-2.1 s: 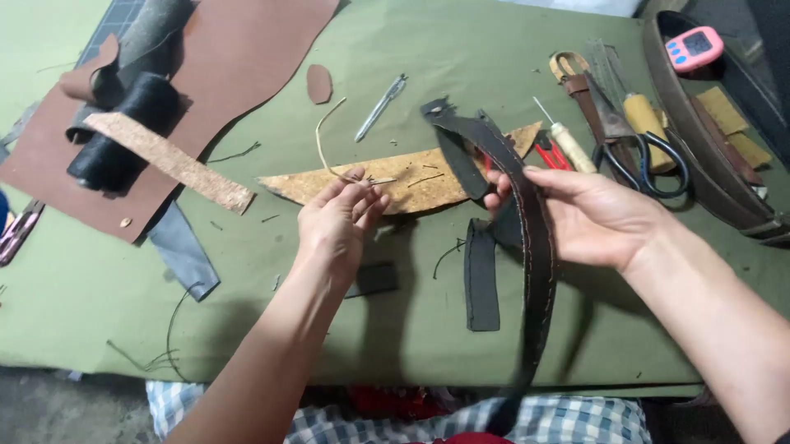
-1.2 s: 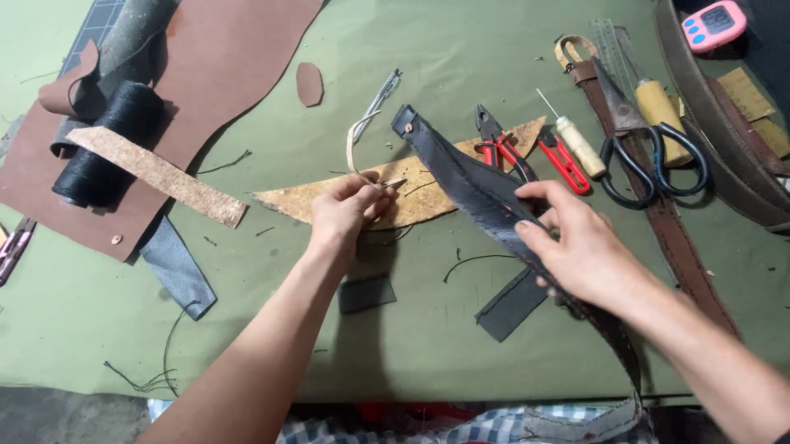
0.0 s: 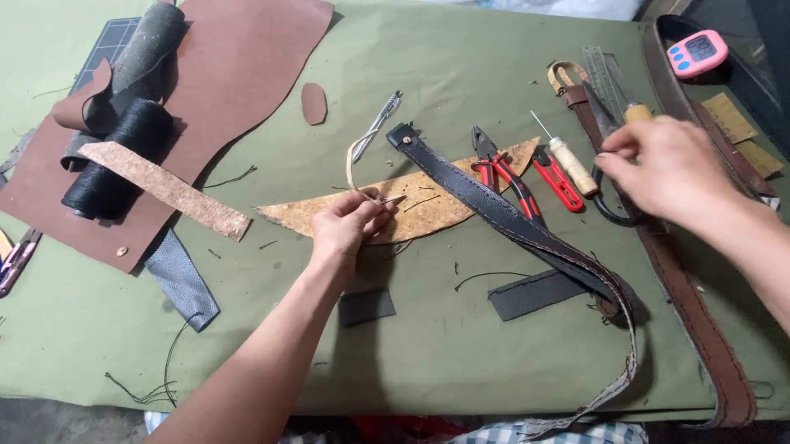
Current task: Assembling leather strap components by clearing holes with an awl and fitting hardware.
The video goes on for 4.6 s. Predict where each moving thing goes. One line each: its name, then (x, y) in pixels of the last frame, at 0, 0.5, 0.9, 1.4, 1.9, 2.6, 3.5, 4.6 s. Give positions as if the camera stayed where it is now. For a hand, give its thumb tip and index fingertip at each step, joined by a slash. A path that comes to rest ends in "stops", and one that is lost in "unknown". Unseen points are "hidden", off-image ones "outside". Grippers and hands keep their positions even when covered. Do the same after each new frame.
thin curled cork strip: (349, 168) (354, 177) (356, 171) (355, 170) (368, 178) (353, 172) (346, 175) (346, 175)
wooden-handled awl: (567, 160) (600, 87) (452, 177) (404, 172) (403, 178) (390, 181) (385, 172) (385, 176)
left hand: (381, 206)/(379, 199) (381, 209)/(376, 212) (379, 210)/(377, 203) (381, 209)/(377, 197) (382, 211)/(378, 207) (371, 209)/(372, 198) (370, 201)/(368, 196) (362, 207)/(355, 191)
right hand: (598, 156)/(604, 150) (631, 106)/(629, 119) (485, 141)/(477, 145) (422, 144)/(426, 147) (420, 150)/(424, 157) (406, 163)/(405, 180) (390, 142)/(391, 152) (388, 150)/(387, 151)

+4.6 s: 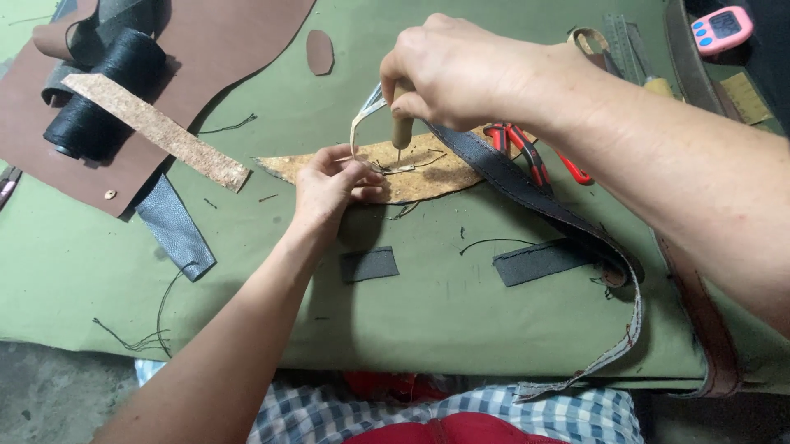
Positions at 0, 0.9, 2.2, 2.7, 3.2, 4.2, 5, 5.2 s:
thin curled cork strip: (353, 133) (403, 168) (403, 168) (403, 168) (403, 168) hidden hidden hidden
wooden-handled awl: (402, 130) (389, 105) (383, 102) (377, 99) (391, 102) (389, 121) (394, 112) (389, 117)
red-handled pliers: (513, 144) (513, 144) (609, 6) hidden hidden (413, 95) outside (412, 72)
left hand: (367, 169)/(359, 153) (403, 124)/(379, 130) (399, 123)/(380, 127) (395, 121)/(375, 127) (406, 122)/(380, 132) (405, 136)/(389, 135) (406, 129)/(395, 143) (405, 130)/(388, 147)
right hand: (402, 106)/(399, 108) (406, 80)/(428, 81) outside unknown

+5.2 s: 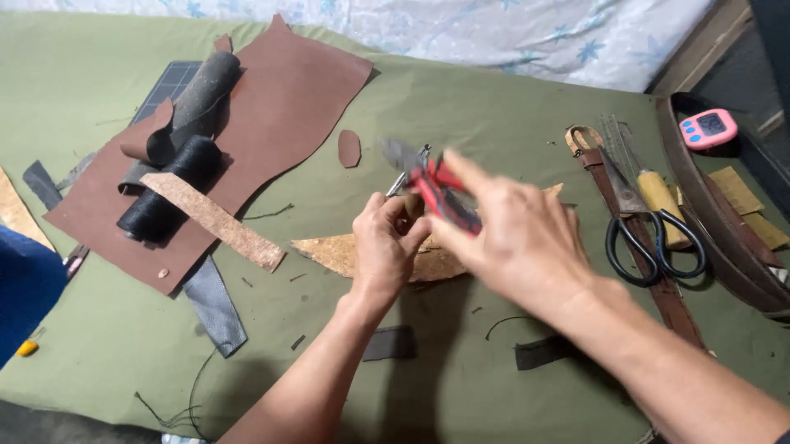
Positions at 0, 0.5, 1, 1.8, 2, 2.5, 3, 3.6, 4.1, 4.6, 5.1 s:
wooden-handled awl: (412, 207) (419, 204) (413, 207) (410, 213) (406, 222) (409, 209) (417, 205) (419, 206) (418, 206) (425, 204) (420, 194)
red-handled pliers: (434, 187) (470, 96) (438, 184) (431, 195) (424, 215) (460, 117) (437, 112) (452, 207) (467, 144) (529, 85) (496, 141)
left hand: (426, 218)/(411, 233) (429, 219)/(420, 231) (426, 223)/(419, 229) (427, 223)/(418, 224) (430, 221)/(414, 232) (422, 223)/(413, 234) (425, 227)/(418, 235) (427, 224)/(418, 233) (425, 226)/(422, 233) (434, 220)/(417, 234) (432, 215)/(424, 215)
right hand: (433, 212)/(448, 151) (457, 152)/(468, 92) (436, 230)/(453, 178) (432, 238)/(441, 189) (436, 258)/(440, 207) (447, 171)/(461, 122) (443, 173)/(444, 116) (475, 210)/(494, 206) (479, 201)/(473, 144) (500, 154)/(524, 120) (488, 204)/(510, 131)

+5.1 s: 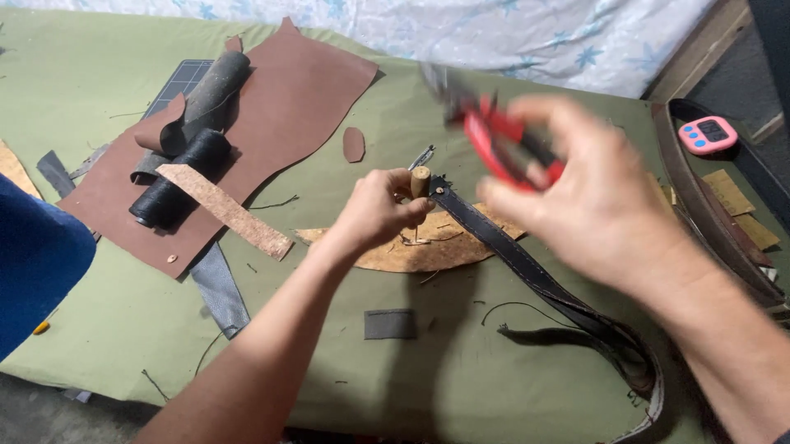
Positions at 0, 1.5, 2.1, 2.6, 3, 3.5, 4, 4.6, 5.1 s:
thin curled cork strip: (410, 241) (410, 241) (410, 241) (410, 241) (410, 241) (410, 241) (410, 241) (410, 241) (382, 204)
wooden-handled awl: (420, 187) (418, 202) (422, 200) (422, 199) (417, 197) (418, 196) (418, 196) (421, 197) (441, 182)
red-handled pliers: (491, 130) (446, 202) (541, 83) (450, 182) (556, 194) (573, 198) (585, 200) (590, 216) (590, 216)
left hand: (431, 206)/(423, 206) (424, 216)/(418, 221) (425, 217)/(420, 224) (428, 220)/(421, 220) (428, 199)/(425, 193) (365, 259)/(374, 254) (379, 260)/(384, 260) (395, 261)/(395, 257) (414, 261)/(412, 250)
right hand: (483, 188)/(505, 121) (468, 241)/(459, 182) (489, 172)/(516, 101) (468, 230)/(471, 172) (548, 238)/(569, 190) (553, 218)/(592, 193) (568, 214)/(599, 194) (421, 214)/(424, 197) (430, 192)/(445, 189)

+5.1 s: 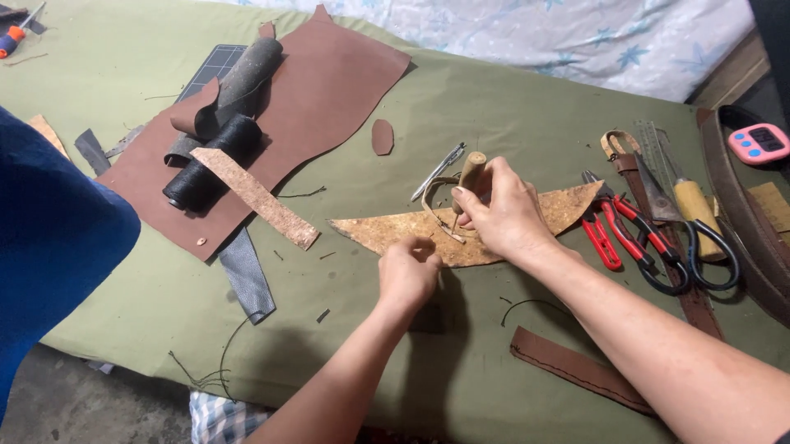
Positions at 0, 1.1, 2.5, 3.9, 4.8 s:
thin curled cork strip: (426, 200) (420, 208) (423, 219) (424, 218) (399, 129)
wooden-handled awl: (469, 179) (502, 246) (460, 272) (458, 280) (480, 250)
left hand: (435, 258)/(433, 247) (419, 230)/(421, 236) (414, 259)/(421, 251) (413, 254)/(420, 246) (396, 197)/(397, 173)
right hand: (458, 189)/(474, 187) (503, 239)/(502, 246) (461, 282)/(464, 279) (463, 280)/(444, 284) (489, 235)/(450, 264)

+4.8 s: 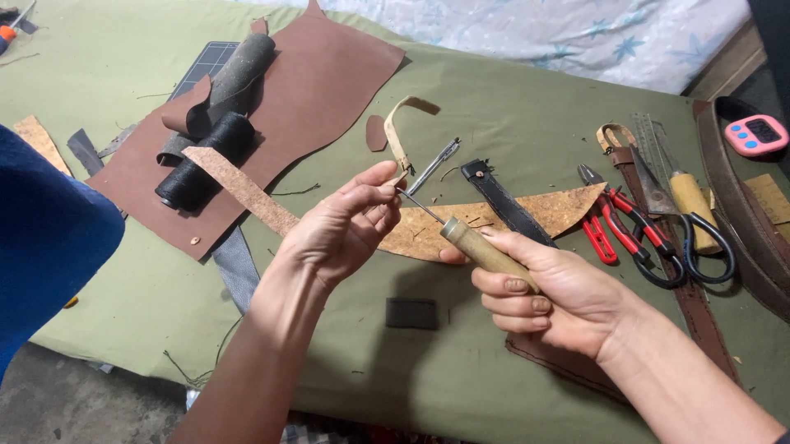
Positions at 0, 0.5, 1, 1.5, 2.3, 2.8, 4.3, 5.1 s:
thin curled cork strip: (390, 126) (409, 139) (401, 168) (401, 186) (420, 196) (424, 211) (425, 236) (413, 238)
wooden-handled awl: (475, 247) (472, 245) (467, 233) (462, 227) (460, 240) (447, 191) (470, 251) (468, 247)
left hand: (390, 195)/(391, 170) (400, 190)/(404, 184) (398, 212)/(404, 208) (390, 206)/(395, 199) (396, 210)/(405, 195) (412, 215)/(423, 207) (399, 207)/(403, 205) (399, 206)/(403, 211)
right hand: (483, 232)/(444, 261) (481, 228)/(438, 260) (466, 250)/(459, 232) (473, 229)/(478, 270) (473, 250)/(458, 271) (441, 210)/(435, 182) (462, 258)/(454, 263) (464, 259)/(463, 262)

